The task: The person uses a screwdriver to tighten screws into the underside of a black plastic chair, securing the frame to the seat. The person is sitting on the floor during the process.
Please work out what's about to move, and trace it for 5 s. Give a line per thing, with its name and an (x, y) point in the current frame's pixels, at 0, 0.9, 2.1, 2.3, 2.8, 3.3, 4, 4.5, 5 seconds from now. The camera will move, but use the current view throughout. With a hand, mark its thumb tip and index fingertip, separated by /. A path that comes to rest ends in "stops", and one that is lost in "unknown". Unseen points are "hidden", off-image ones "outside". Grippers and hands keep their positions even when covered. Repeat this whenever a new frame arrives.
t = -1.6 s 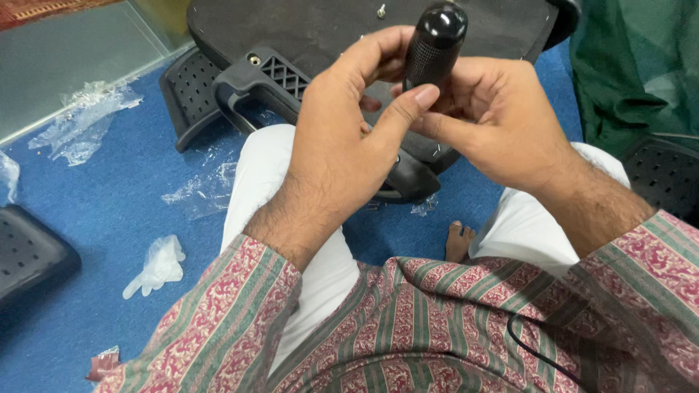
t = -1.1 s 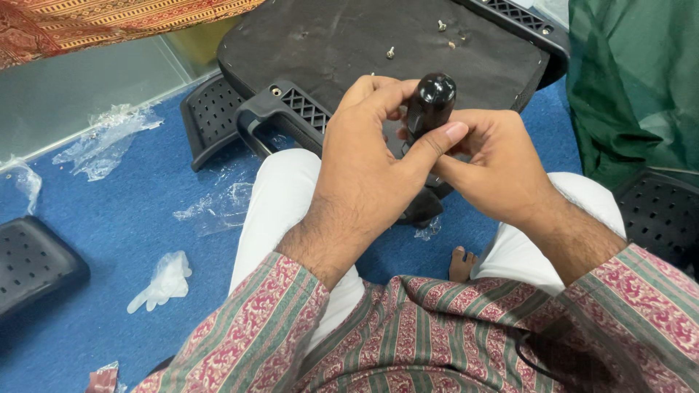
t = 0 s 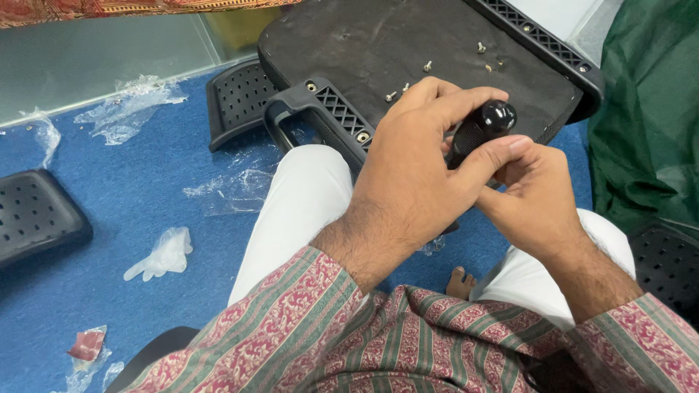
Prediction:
black-handled screwdriver: (475, 133) (476, 133) (486, 136) (476, 139) (480, 130) (473, 125) (482, 115) stops
left hand: (513, 144)/(496, 99) (518, 134)/(502, 91) (522, 139)/(499, 86) (523, 148)/(507, 109) (526, 140)/(511, 96) (512, 126)/(502, 88) (508, 127)/(499, 89) (520, 118)/(521, 70) (497, 127)/(488, 77)
right hand: (461, 178)/(464, 163) (465, 166)/(466, 164) (473, 173)/(471, 150) (470, 167)/(465, 147) (468, 157)/(470, 144) (463, 159)/(463, 142) (462, 149)/(466, 143) (468, 157)/(466, 142) (463, 163)/(458, 142)

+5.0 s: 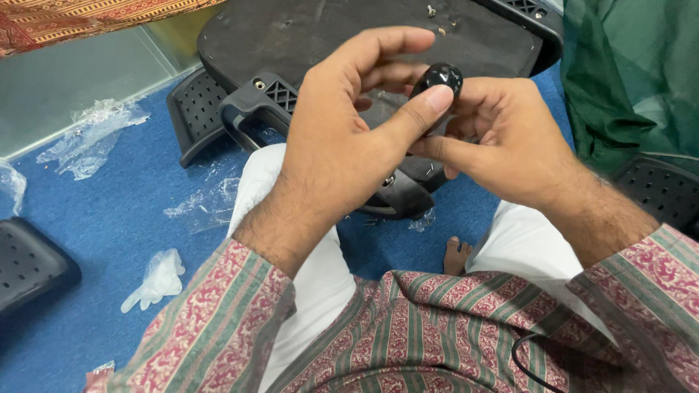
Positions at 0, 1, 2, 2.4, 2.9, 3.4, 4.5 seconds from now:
black-handled screwdriver: (430, 90) (420, 98) (405, 96) (406, 91) (406, 96) (411, 98) (388, 120)
silver screw: (389, 179) (391, 177) (377, 175) (376, 177) (373, 175) (374, 174) (366, 165)
left hand: (437, 106)/(422, 51) (356, 177)/(343, 163) (369, 185)/(341, 191) (369, 184)/(371, 189) (366, 181)/(369, 183) (366, 179)/(369, 184) (360, 162)/(361, 172)
right hand: (421, 146)/(412, 124) (405, 114)/(417, 41) (415, 85)/(394, 38) (393, 88)/(397, 34) (408, 68)/(397, 33) (397, 94)/(415, 36) (399, 125)/(390, 75)

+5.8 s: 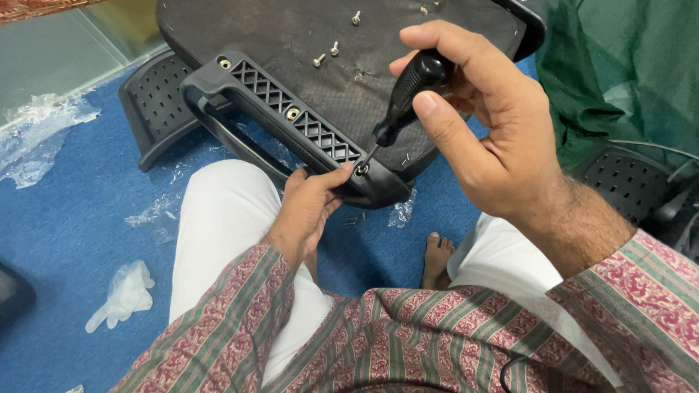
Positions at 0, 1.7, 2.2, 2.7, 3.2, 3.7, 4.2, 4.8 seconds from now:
black-handled screwdriver: (404, 103) (415, 119) (416, 148) (418, 114) (410, 117) (423, 107) (423, 93) (426, 100)
silver screw: (362, 168) (375, 194) (376, 228) (372, 201) (375, 195) (379, 189) stops
left hand: (345, 167)/(339, 165) outside/(396, 361) unknown
right hand: (425, 103)/(416, 35) (415, 140)/(426, 54) (416, 163)/(418, 73) (432, 134)/(426, 33) (424, 132)/(415, 41) (401, 127)/(441, 19) (413, 90)/(432, 8) (400, 104)/(443, 19)

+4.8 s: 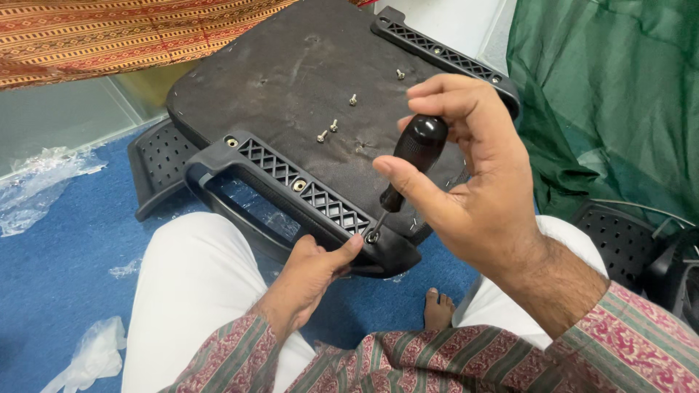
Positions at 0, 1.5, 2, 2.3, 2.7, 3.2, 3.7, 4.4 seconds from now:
left hand: (357, 235)/(339, 246) (351, 233)/(340, 236) (352, 235)/(342, 235) (352, 234)/(339, 235) (353, 235)/(339, 236) (353, 236)/(340, 236) (355, 236)/(335, 238) (353, 235)/(327, 237)
right hand: (387, 169)/(417, 107) (399, 162)/(415, 96) (394, 161)/(415, 95) (423, 169)/(419, 103) (392, 175)/(415, 122) (392, 170)/(408, 110) (398, 155)/(413, 98) (403, 152)/(401, 100)

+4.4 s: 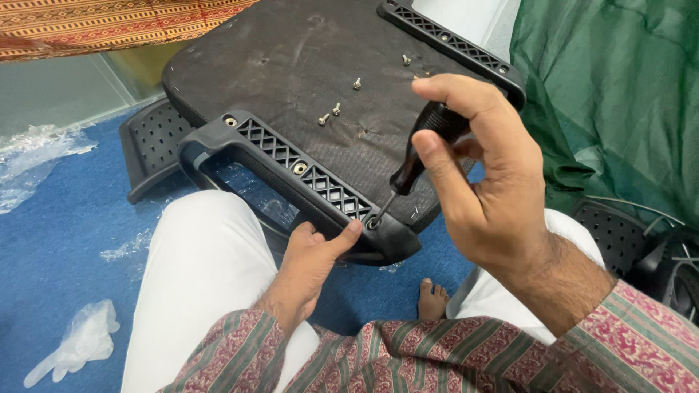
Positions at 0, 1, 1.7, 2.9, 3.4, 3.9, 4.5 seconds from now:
left hand: (355, 225)/(327, 226) (353, 225)/(311, 228) (355, 225)/(320, 226) (356, 224)/(332, 223) stops
right hand: (421, 139)/(423, 83) (389, 148)/(428, 94) (398, 141)/(417, 87) (424, 155)/(431, 93) (393, 160)/(435, 95) (398, 146)/(412, 84) (413, 153)/(426, 91)

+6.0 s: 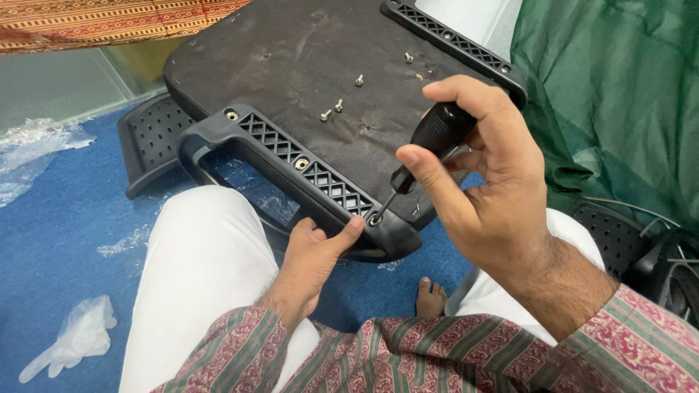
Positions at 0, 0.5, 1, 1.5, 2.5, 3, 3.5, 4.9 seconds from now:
black-handled screwdriver: (423, 151) (427, 149) (440, 154) (437, 149) (444, 115) (406, 133) (398, 126) (387, 118)
silver screw: (324, 116) (324, 116) (324, 116) (324, 116) (324, 116) (324, 116) (324, 116) (320, 149)
left hand: (357, 221)/(338, 221) (356, 223)/(340, 222) (356, 221)/(339, 220) (356, 221)/(339, 221) (362, 220)/(324, 222) (344, 208)/(331, 214) (341, 227)/(305, 205) (358, 210)/(270, 175)
right hand: (408, 155)/(433, 91) (403, 153)/(444, 84) (450, 159)/(466, 84) (425, 152)/(453, 92) (465, 81)/(469, 56) (397, 130)/(416, 116) (380, 122)/(407, 83) (328, 152)/(322, 147)

